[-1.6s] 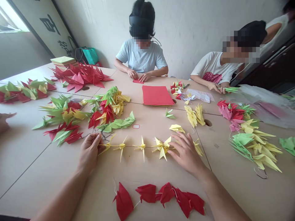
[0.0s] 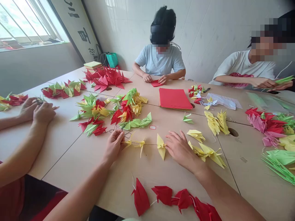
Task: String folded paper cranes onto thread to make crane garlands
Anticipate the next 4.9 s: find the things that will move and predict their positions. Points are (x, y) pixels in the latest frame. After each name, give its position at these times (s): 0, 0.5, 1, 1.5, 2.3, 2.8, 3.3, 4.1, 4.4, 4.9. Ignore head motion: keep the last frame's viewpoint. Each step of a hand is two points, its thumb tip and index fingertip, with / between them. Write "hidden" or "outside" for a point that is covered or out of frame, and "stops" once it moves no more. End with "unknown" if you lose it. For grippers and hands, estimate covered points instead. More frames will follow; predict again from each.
string of yellow paper cranes: (165, 147) (176, 149) (175, 149) (188, 149) (169, 148) stops
left hand: (126, 131)/(123, 134) (127, 133)/(124, 135) (128, 134)/(126, 137) (131, 137)/(129, 138) (131, 140)/(131, 142) (131, 139)/(131, 140) (132, 139)/(131, 141) (132, 140)/(131, 142) stops
right hand: (167, 145)/(164, 147) (143, 146)/(142, 144) (131, 149)/(130, 143) (155, 143)/(152, 142) (212, 151)/(212, 148) (225, 151)/(223, 146) (211, 152)/(209, 146) (191, 147)/(189, 147) (187, 146)/(184, 145) (178, 144)/(176, 143)

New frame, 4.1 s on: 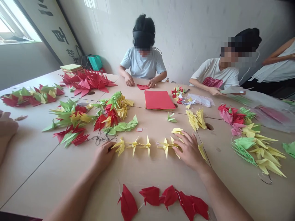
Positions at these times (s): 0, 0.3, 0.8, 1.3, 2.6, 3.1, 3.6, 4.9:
string of yellow paper cranes: (154, 146) (154, 146) (155, 146) (153, 147) (165, 144) (165, 146) stops
right hand: (175, 145)/(173, 145) (171, 144)/(169, 144) (163, 144)/(161, 143) (155, 144)/(153, 146) (139, 144)/(137, 143) (201, 145)/(199, 140) (199, 145)/(198, 143) (180, 152)/(177, 146)

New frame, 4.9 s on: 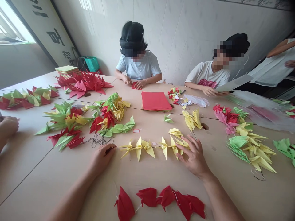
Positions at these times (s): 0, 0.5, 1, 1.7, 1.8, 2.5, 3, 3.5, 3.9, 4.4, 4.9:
string of yellow paper cranes: (160, 147) (161, 147) (151, 149) (164, 148) (164, 147) (155, 148) (154, 149) (153, 156) (163, 147) (159, 141) (164, 138)
left hand: (115, 148)/(116, 149) (115, 148)/(116, 149) (115, 149)/(117, 150) (114, 150)/(117, 151) (114, 150)/(117, 151) (114, 143)/(114, 146) (115, 130)/(114, 132) (115, 136)/(111, 141) (149, 142)/(150, 133) (166, 142)/(162, 148) (165, 140)/(163, 143)
right hand: (176, 152)/(174, 146) (167, 159)/(164, 148) (149, 167)/(148, 154) (128, 167)/(127, 152) (134, 162)/(133, 148) (190, 144)/(190, 139) (193, 144)/(190, 144) (194, 140)/(191, 140) (193, 129)/(191, 129) (183, 130)/(183, 129) (185, 128)/(184, 127)

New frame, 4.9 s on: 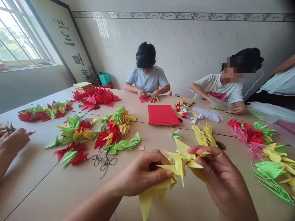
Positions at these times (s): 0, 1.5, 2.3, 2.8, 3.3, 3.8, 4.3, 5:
string of yellow paper cranes: (174, 169) (180, 167) (182, 165) (190, 165) (188, 167) (177, 168) (169, 174) (162, 185)
left hand: (175, 173)/(173, 175) (178, 182)/(177, 165) (181, 188)/(169, 168) (177, 185)/(169, 148) (182, 191)/(177, 174) (177, 183)/(175, 181) (181, 184)/(179, 176) (173, 163)/(174, 157)
right hand: (199, 158)/(198, 155) (192, 170)/(191, 150) (184, 163)/(190, 144) (202, 159)/(214, 140) (201, 158)/(210, 140) (202, 169)/(210, 138) (183, 169)/(177, 167) (189, 171)/(173, 169)

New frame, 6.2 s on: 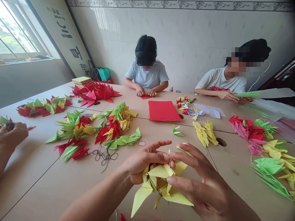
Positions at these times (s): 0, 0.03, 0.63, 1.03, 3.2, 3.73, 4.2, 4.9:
string of yellow paper cranes: (161, 180) (161, 180) (168, 173) (170, 168) (157, 193) (155, 191) (159, 186) (158, 185)
left hand: (169, 158)/(172, 143) (169, 158)/(172, 143) (175, 161)/(176, 148) (176, 163)/(176, 156) (132, 145)/(141, 150) (137, 151)/(147, 155) (146, 166)/(149, 164) (153, 183)/(153, 187)
right hand: (190, 180)/(170, 182) (189, 181)/(170, 183) (195, 158)/(186, 158) (198, 151)/(193, 147) unknown

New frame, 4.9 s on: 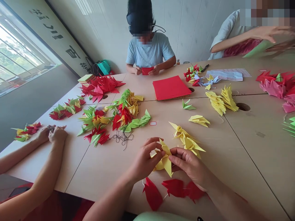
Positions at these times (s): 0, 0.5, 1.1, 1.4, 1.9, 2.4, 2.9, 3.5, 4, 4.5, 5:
string of yellow paper cranes: (171, 152) (171, 154) (167, 150) (167, 149) (166, 143) (168, 144) (166, 144) (167, 144) (166, 144) (163, 144) (168, 143)
left hand: (165, 151)/(166, 154) (155, 149)/(156, 153) (125, 134)/(124, 137) (127, 152)/(130, 143) (130, 145)/(130, 138) (129, 144)/(131, 136) (130, 143)/(131, 134) (130, 144)/(131, 135) (130, 145)/(132, 136) (130, 146)/(131, 136) (128, 148)/(130, 136)
right hand: (168, 154)/(165, 157) (168, 155)/(170, 162) (205, 135)/(197, 132) (192, 134)/(176, 130) (215, 144)/(204, 139) (214, 143)/(209, 140) (206, 141)/(200, 139) (193, 150)/(189, 144) (172, 166)/(166, 150) (154, 160)/(150, 146) (142, 161)/(137, 145)

